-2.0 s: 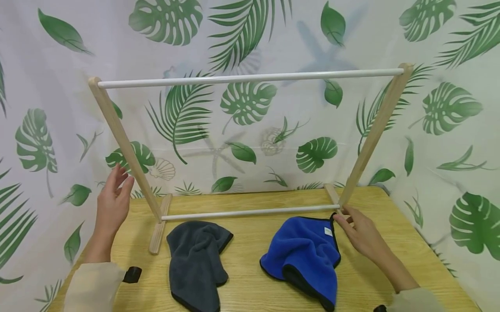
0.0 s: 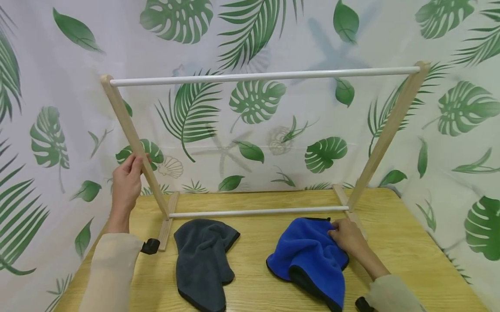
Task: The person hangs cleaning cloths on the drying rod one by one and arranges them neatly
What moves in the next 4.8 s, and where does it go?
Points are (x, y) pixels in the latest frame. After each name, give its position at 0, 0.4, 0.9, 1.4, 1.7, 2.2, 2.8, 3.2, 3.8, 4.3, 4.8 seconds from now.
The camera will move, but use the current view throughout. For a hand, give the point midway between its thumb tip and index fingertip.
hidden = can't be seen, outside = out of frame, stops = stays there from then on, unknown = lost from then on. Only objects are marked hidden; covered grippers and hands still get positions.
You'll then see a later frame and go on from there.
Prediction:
blue cleaning cloth with black trim: (310, 257) (311, 255) (314, 248) (324, 236) (337, 223) (343, 198) (342, 171) (342, 151) (342, 123) (332, 117) (333, 118)
right hand: (331, 227) (333, 220) (333, 201) (337, 181) (341, 169) (350, 145) (356, 116) (356, 94) (353, 62) (346, 57) (348, 66)

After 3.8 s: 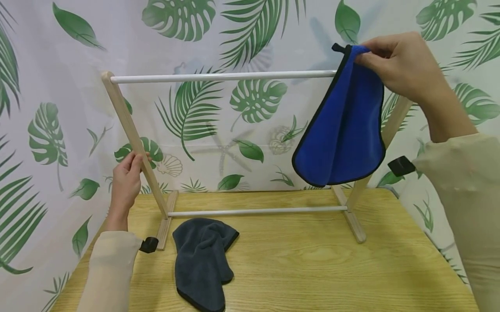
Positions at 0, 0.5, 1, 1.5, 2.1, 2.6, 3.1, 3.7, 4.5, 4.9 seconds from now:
blue cleaning cloth with black trim: (344, 123) (333, 117) (334, 118) (334, 121) (334, 120) (334, 120) (335, 121) (335, 121) (335, 121) (329, 123)
left hand: (162, 153) (161, 152) (161, 152) (162, 151) (165, 145) (225, 147) (269, 156) (294, 159) (301, 159) (286, 155)

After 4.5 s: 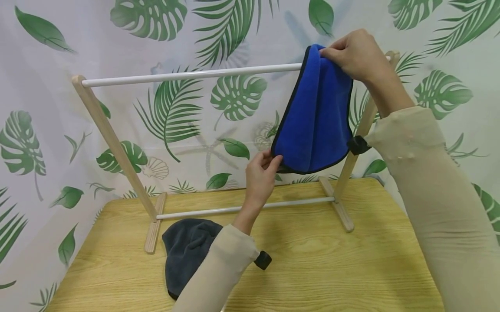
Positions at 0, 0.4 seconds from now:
left hand: (284, 154) (268, 152)

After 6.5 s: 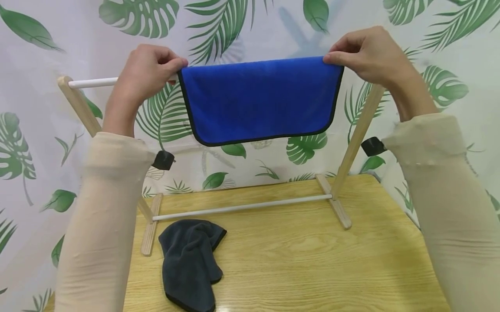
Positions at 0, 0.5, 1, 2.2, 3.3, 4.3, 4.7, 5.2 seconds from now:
left hand: (198, 74) (202, 79) (199, 84) (204, 82) (204, 81) (204, 80) (201, 75) (186, 86)
right hand: (329, 67) (329, 64) (331, 66) (334, 60) (383, 78) (356, 122) stops

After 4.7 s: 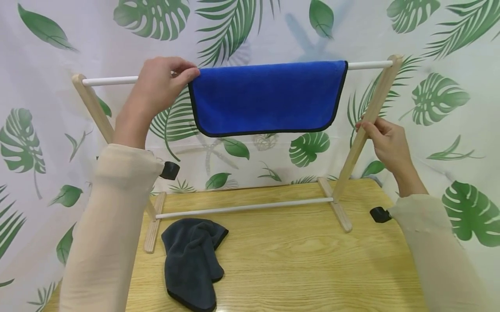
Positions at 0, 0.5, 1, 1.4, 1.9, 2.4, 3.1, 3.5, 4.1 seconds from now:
blue cleaning cloth with black trim: (266, 98) (266, 99) (266, 99) (265, 98) (265, 99) (248, 101) (218, 103) (200, 104) (178, 106)
left hand: (210, 77) (195, 87) (207, 95) (216, 95) (211, 92) (196, 93) (168, 93) (150, 95) (127, 97)

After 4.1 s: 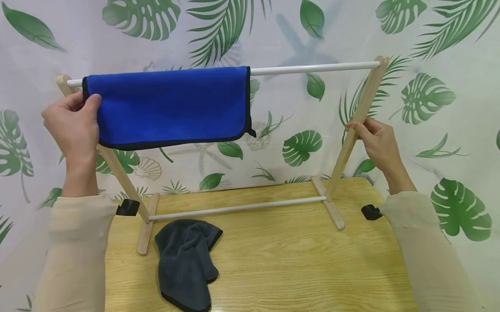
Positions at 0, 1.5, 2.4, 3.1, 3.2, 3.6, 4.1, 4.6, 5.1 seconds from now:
blue cleaning cloth with black trim: (170, 107) (153, 107) stops
left hand: (117, 98) (98, 102) (110, 139) (152, 195) (156, 201) (166, 216) (171, 224) (175, 227) (179, 230)

